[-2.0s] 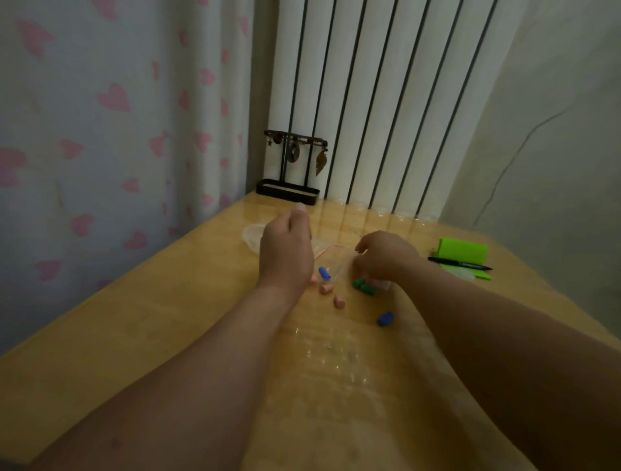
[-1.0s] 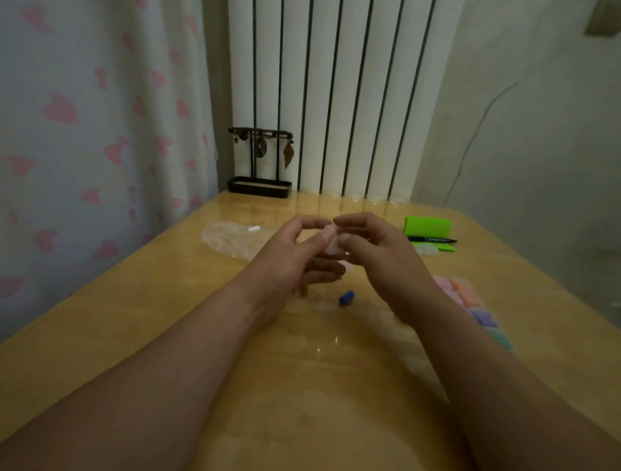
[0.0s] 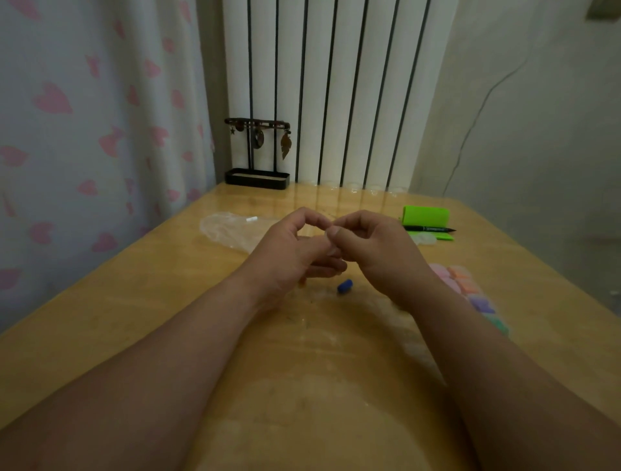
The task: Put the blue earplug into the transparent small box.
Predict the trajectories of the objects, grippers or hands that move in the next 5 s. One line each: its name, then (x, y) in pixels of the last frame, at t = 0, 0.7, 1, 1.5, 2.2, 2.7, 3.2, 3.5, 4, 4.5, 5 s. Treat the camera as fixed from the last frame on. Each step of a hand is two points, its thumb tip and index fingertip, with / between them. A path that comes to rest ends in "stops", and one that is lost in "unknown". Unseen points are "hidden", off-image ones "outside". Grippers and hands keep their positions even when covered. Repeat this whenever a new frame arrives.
small transparent hinged box: (329, 236) (335, 234) (336, 242) (332, 239) (336, 262) (244, 205) (241, 203) (242, 203) (294, 226) (305, 243) (294, 235)
blue earplug: (284, 250) (284, 250) (284, 250) (284, 250) (284, 250) (284, 250) (282, 250) (281, 250) (329, 214) (302, 255) (294, 245)
left hand: (339, 242)/(336, 230) (332, 234)/(334, 224) (338, 247)/(339, 235) (318, 234)/(324, 222) (338, 227)/(361, 252) (234, 189)/(260, 197) (224, 185)/(260, 199) (227, 186)/(262, 200) (277, 201)/(313, 223) (295, 214)/(326, 232) (280, 209)/(314, 228)
right hand: (331, 228)/(330, 226) (342, 222)/(340, 215) (333, 237)/(335, 232) (354, 227)/(348, 220) (343, 232)/(334, 232) (333, 244)/(327, 242) (289, 247)/(294, 259) (291, 249)/(294, 259) (337, 209)/(335, 215) (305, 251)/(308, 246) (347, 271)/(334, 264)

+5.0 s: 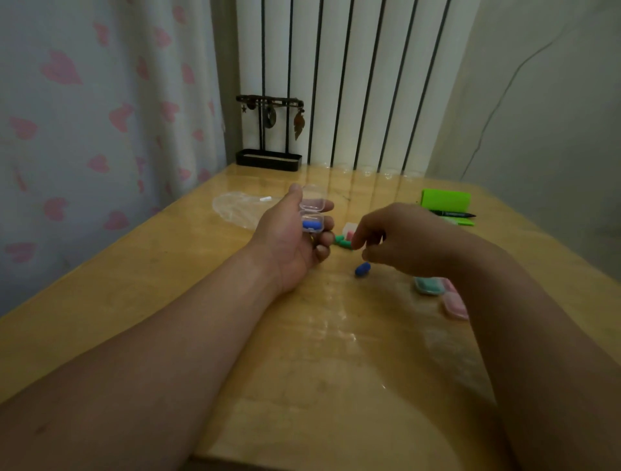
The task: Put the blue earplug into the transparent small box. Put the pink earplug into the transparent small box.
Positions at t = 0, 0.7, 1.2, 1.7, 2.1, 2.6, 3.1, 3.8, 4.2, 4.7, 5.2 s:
small transparent hinged box: (311, 215) (325, 223) (322, 227) (330, 228) (319, 225) (344, 237) (365, 239) (432, 300) stops
blue earplug: (311, 224) (324, 231) (321, 234) (330, 237) (318, 227) (343, 240) (364, 240) (432, 300) stops
blue earplug: (362, 269) (355, 199) (321, 227) (330, 230) (320, 221) (343, 235) (377, 258) (432, 295) stops
left hand: (297, 186)/(332, 208) (309, 194)/(344, 216) (314, 197)/(346, 214) (318, 201)/(353, 224) (310, 191)/(345, 212) (348, 224)/(357, 219) (363, 227)/(378, 233) (354, 212)/(377, 213) (357, 204)/(377, 214) (357, 171)/(369, 175) (361, 179)/(373, 181)
right hand: (365, 253)/(352, 245) (356, 199)/(359, 196) (328, 220)/(326, 217) (353, 188)/(345, 197) (318, 233)/(320, 215) (356, 218)/(354, 193) (366, 243)/(364, 214) (429, 303)/(417, 286) (454, 238)/(440, 231) (432, 230)/(413, 216) (404, 208)/(407, 198)

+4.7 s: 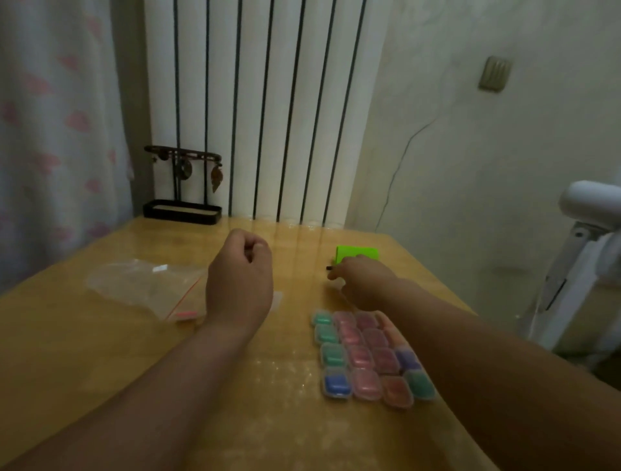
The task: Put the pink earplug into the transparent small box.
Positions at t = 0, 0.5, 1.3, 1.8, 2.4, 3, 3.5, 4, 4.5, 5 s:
small transparent hinged box: hidden hidden (264, 262) (243, 269) (242, 288) (251, 285) (244, 297) (218, 285) (143, 245) (142, 247)
left hand: (258, 242)/(271, 247) (264, 250)/(275, 253) (256, 265)/(257, 260) (233, 264)/(243, 259) (248, 286)/(242, 274) (246, 283)/(253, 272) (236, 296)/(241, 279) (216, 255)/(250, 274) (137, 229)/(167, 235) (136, 230)/(168, 236)
right hand: (346, 289)/(329, 275) (315, 271)/(320, 260) (273, 248)/(258, 257) (247, 268)/(250, 257) (246, 278)/(247, 280) (245, 272)/(240, 290) (269, 273)/(262, 277) (280, 255)/(264, 263) (221, 299)/(211, 297) (186, 316)/(185, 320)

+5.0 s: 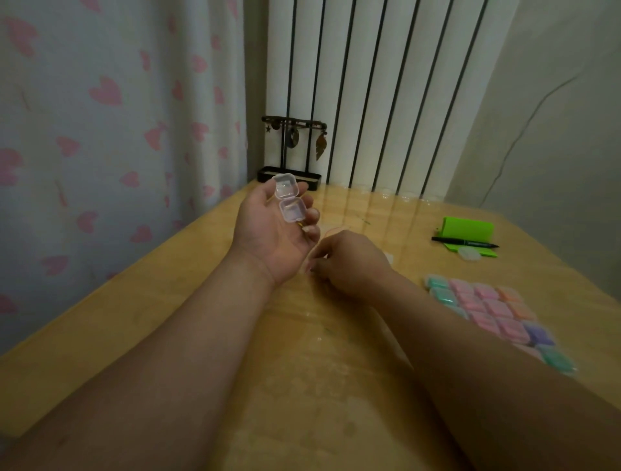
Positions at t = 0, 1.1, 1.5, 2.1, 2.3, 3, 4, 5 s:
small transparent hinged box: (289, 198) (307, 209) (303, 217) (331, 233) (330, 233) (324, 230) (336, 235) (338, 239)
pink earplug: (312, 264) (349, 245) (344, 235) (336, 236) (332, 244) (326, 242) (337, 247) (339, 253)
pink earplug: hidden hidden hidden hidden hidden hidden (353, 219) (339, 246)
left hand: (286, 183)/(309, 190) (303, 195)/(329, 204) (298, 201)/(326, 210) (322, 215)/(354, 226) (325, 216)/(363, 228) (319, 215)/(347, 222) (330, 217)/(360, 226) (332, 220)/(364, 232)
right hand: (311, 263)/(310, 266) (352, 242)/(344, 241) (346, 230)/(340, 229) (344, 232)/(335, 227) (336, 236)/(329, 230) (377, 255)/(365, 247) (356, 220)/(358, 216) (360, 214)/(359, 231)

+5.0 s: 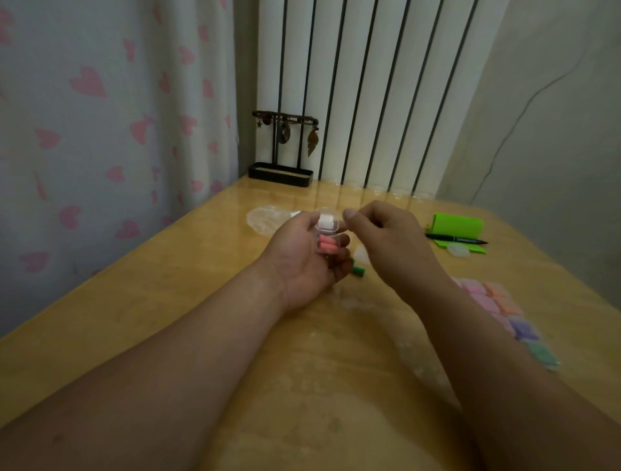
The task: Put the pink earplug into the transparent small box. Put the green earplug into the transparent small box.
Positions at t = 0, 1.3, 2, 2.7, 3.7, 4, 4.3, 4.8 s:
small transparent hinged box: (327, 235) (337, 251) (419, 217) (396, 272) (397, 276) (397, 276) (397, 276) hidden
small transparent hinged box: (458, 250) (458, 250) hidden hidden hidden hidden hidden (367, 215)
pink earplug: (328, 250) hidden (419, 220) (395, 274) (398, 278) (398, 278) (398, 278) hidden
pink earplug: (328, 242) hidden (420, 216) hidden (397, 274) (397, 274) (397, 274) hidden
left hand: (321, 216)/(353, 228) (348, 242)/(359, 238) (329, 216)/(337, 224) (320, 213)/(325, 218) (301, 189)/(332, 200) (309, 190)/(341, 206) (309, 192)/(343, 207) (345, 213)/(369, 230)
right hand: (349, 210)/(348, 227) (336, 255)/(336, 216) (409, 225)/(417, 201) (394, 275)/(391, 256) (455, 255)/(449, 244) (455, 258)/(447, 250) (435, 243)/(435, 237) (356, 217)/(363, 207)

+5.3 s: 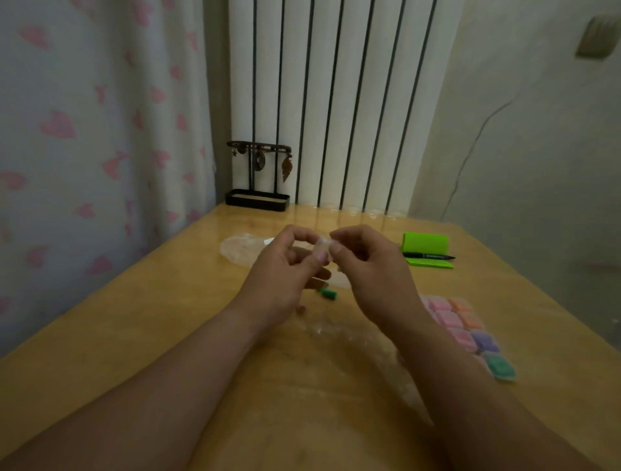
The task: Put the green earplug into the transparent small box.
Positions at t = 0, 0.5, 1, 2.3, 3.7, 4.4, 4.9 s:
small transparent hinged box: (325, 248) (316, 258) (326, 262) (324, 283) (301, 266) (290, 260) (273, 251)
green earplug: (329, 294) (329, 294) (329, 294) hidden (324, 245) (292, 271) (276, 266)
left hand: (323, 245)/(323, 239) (311, 242)/(329, 243) (324, 253)/(318, 256) (331, 290)/(351, 277) (289, 243)/(324, 259) (281, 236)/(315, 249) (268, 233)/(297, 243)
right hand: (335, 243)/(333, 233) (316, 258)/(318, 238) (332, 247)/(322, 253) (332, 253)/(321, 254) (333, 247)/(331, 243) (334, 245)/(328, 247) (321, 286)/(313, 278)

